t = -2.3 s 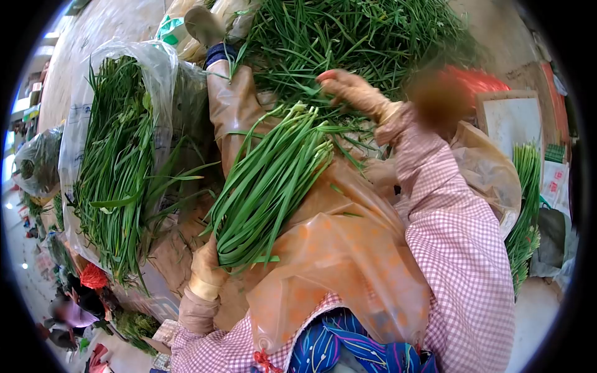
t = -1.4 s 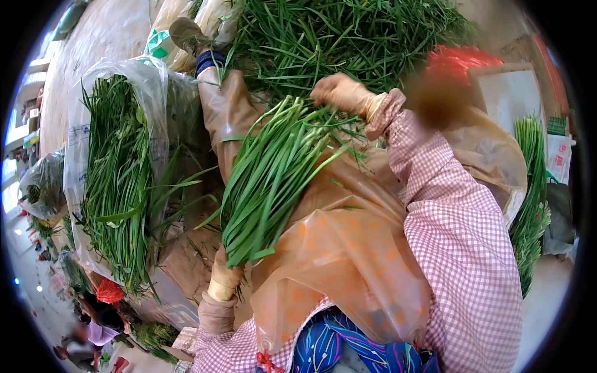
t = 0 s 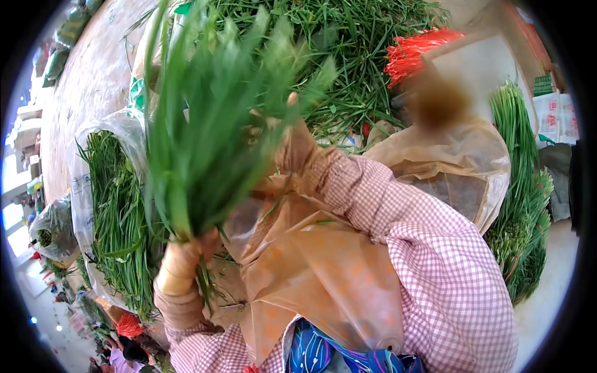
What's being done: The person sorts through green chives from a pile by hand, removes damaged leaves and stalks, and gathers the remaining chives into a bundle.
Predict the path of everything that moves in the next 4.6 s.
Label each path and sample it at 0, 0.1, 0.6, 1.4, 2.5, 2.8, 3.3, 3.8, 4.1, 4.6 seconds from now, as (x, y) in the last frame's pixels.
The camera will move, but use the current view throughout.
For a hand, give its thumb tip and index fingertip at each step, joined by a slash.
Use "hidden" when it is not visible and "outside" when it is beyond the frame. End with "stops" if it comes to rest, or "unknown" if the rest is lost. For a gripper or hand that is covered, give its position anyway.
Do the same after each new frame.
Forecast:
large bunch of green chives: (215, 140) (243, 178) (246, 220) (218, 192) (216, 184) (226, 179) (244, 173) (207, 74) (241, 193) (250, 206)
small sprig of chives: hidden hidden hidden (287, 33) (215, 199) (222, 194) hidden hidden hidden hidden
left hand: (209, 222)/(212, 207) (214, 252)/(220, 236) (223, 286)/(221, 287) (229, 228)/(229, 240) (232, 192)/(233, 210) (245, 196)/(244, 212) (240, 192)/(253, 184) (228, 126)/(237, 110) (203, 268)/(192, 234) (223, 274)/(202, 247)
right hand: (299, 93)/(248, 109) (288, 87)/(242, 105) (354, 103)/(354, 94) (330, 50)/(326, 59) (327, 179)/(310, 159) (277, 226)/(259, 207) unknown

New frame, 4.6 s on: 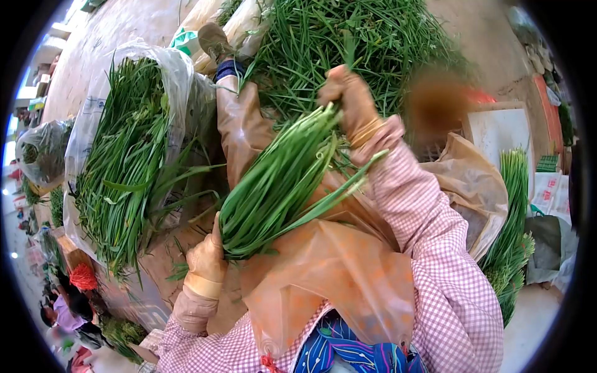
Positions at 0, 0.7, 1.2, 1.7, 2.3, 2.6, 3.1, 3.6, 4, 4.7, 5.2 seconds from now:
large bunch of green chives: (275, 186) (268, 189) (266, 188) (269, 192) (274, 196) (271, 202) (271, 200) (271, 205) (280, 195) (278, 184) (262, 182)
handful of chive stalks: hidden hidden hidden hidden hidden hidden hidden hidden hidden (271, 20) (342, 19)
left hand: (221, 249)/(214, 212) (235, 251)/(225, 224) (241, 251)/(228, 224) (230, 253)/(217, 228) (225, 252)/(223, 225) (220, 250)/(223, 223) (216, 246)/(224, 218) (219, 245)/(224, 213) (225, 238)/(227, 202) (228, 234)/(221, 190) (231, 252)/(241, 232)
right hand: (335, 66)/(337, 76) (370, 97)/(367, 99) (326, 150)/(323, 156) (328, 137)/(327, 143) (362, 119)/(365, 114) (301, 130)/(300, 120) (326, 95)/(334, 83) (285, 147)/(288, 143) (328, 116)/(327, 115) (273, 28)/(282, 27) (384, 5)/(385, 11)

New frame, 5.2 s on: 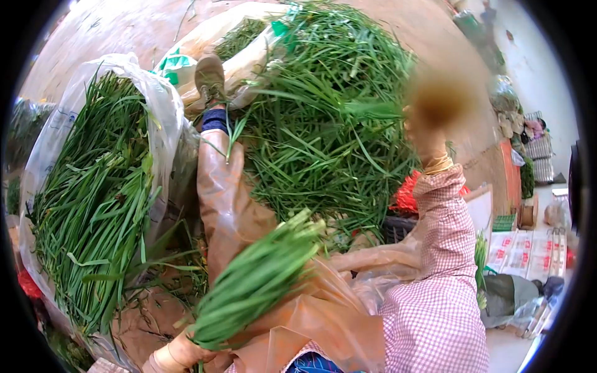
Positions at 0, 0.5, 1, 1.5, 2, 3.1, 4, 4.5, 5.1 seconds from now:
large bunch of green chives: (254, 280) (240, 263) (248, 244) (247, 239) (246, 236) (253, 267) (271, 252) (263, 235) (261, 238)
handful of chive stalks: (359, 108) (372, 191) (330, 186) (320, 177) (343, 183) (257, 263) hidden hidden hidden
small sprig of chives: hidden hidden hidden hidden hidden hidden hidden (334, 185) (361, 164)
left hand: (228, 348)/(232, 325) (223, 331)/(238, 328) (223, 319)/(236, 312) (223, 314)/(237, 306) (225, 309)/(238, 302) (270, 294)/(265, 314) (247, 299)/(260, 291) (243, 289)/(258, 278) (256, 281)/(269, 274)
right hand: (407, 107)/(404, 112) (409, 146)/(406, 135) (350, 214)/(351, 212) (338, 210)/(340, 205) (355, 213)/(359, 212) (319, 294)/(316, 284) (514, 265)/(518, 264) (341, 217)/(345, 209) (367, 189)/(365, 190)

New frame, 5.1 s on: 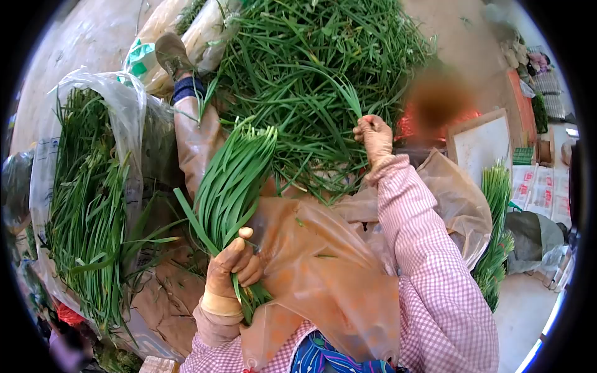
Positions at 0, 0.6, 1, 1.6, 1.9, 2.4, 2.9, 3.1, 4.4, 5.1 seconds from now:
large bunch of green chives: (231, 191) (238, 214) (269, 204) (258, 188) (254, 179) (244, 174) (258, 207) (263, 218) (308, 201) (294, 205)
small sprig of chives: (347, 93) (242, 230) (258, 235) hidden hidden hidden hidden hidden hidden hidden
small sprig of chives: hidden hidden hidden hidden hidden (336, 105) (299, 161) (260, 193) hidden hidden
left hand: (234, 241)/(248, 231) (251, 223)/(263, 224) (256, 221)/(281, 224) (242, 226)/(262, 214) (242, 217)/(262, 205) (250, 209)/(264, 201) (289, 227)/(303, 215) (296, 233)/(303, 232) (294, 225)/(311, 212) (285, 237)/(299, 226)
right hand: (360, 119)/(358, 121) (321, 263)/(323, 245) (304, 258)/(294, 235) (502, 170)/(505, 158) (354, 155)/(355, 152) (355, 111)/(354, 115) (344, 194)/(340, 179) (321, 226)/(319, 210) (558, 243)/(563, 233) (509, 178)/(515, 175)

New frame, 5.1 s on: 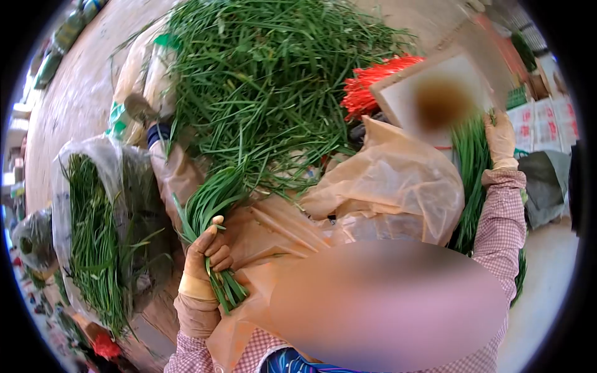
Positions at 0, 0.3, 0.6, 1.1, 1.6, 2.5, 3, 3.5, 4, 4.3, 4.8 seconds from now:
large bunch of green chives: (210, 203) (181, 214) (182, 217) (172, 204) (173, 205) (167, 209) (182, 200) (210, 193) (180, 209) (184, 216) (204, 218)
small sprig of chives: hidden hidden hidden hidden (256, 108) (167, 216) (177, 217) (192, 214) hidden hidden hidden
left hand: (208, 230)/(218, 220) (176, 259)/(185, 251) (171, 275)/(179, 269) (169, 253)/(180, 247) (175, 250)/(184, 244) (177, 213)/(188, 209) (184, 211)/(193, 208) (193, 210)/(208, 214) (168, 259)/(178, 254) (176, 280)/(181, 275) (184, 277)/(191, 266)
right hand: (484, 115)/(493, 109) (317, 89)/(314, 71) (272, 94)/(266, 94) (295, 63)/(297, 58) (280, 100)/(279, 95) (211, 200)/(213, 199) (209, 221)/(205, 211) (213, 228)/(204, 207) (486, 115)/(488, 104) (288, 137)/(281, 124) (247, 115)/(221, 99)

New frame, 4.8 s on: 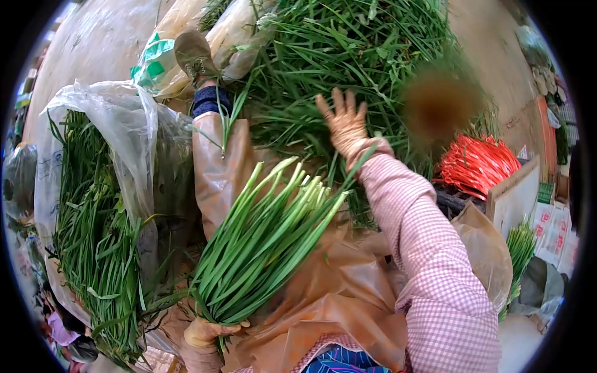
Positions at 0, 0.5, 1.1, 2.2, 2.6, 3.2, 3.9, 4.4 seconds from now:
large bunch of green chives: (261, 247) (263, 250) (241, 263) (271, 290) (268, 278) (278, 287) (276, 287) (283, 289)
forked chive stalk: (228, 123) (228, 123) (361, 100) (284, 311) (295, 305) (289, 307) (293, 300) (301, 317)
left hand: (230, 321)/(234, 302) (234, 330)/(235, 292) (239, 329)/(254, 330) (280, 300)/(296, 294) (280, 287)/(295, 282) (287, 293)/(300, 293) (284, 294)/(297, 292) (294, 296)/(307, 293)
right hand: (339, 126)/(321, 95) (232, 132)/(251, 134) (383, 133)/(362, 131) (339, 332)/(349, 315) (374, 319)/(373, 310) (355, 311)/(356, 300) (405, 328)/(396, 324) (355, 340)/(356, 334)

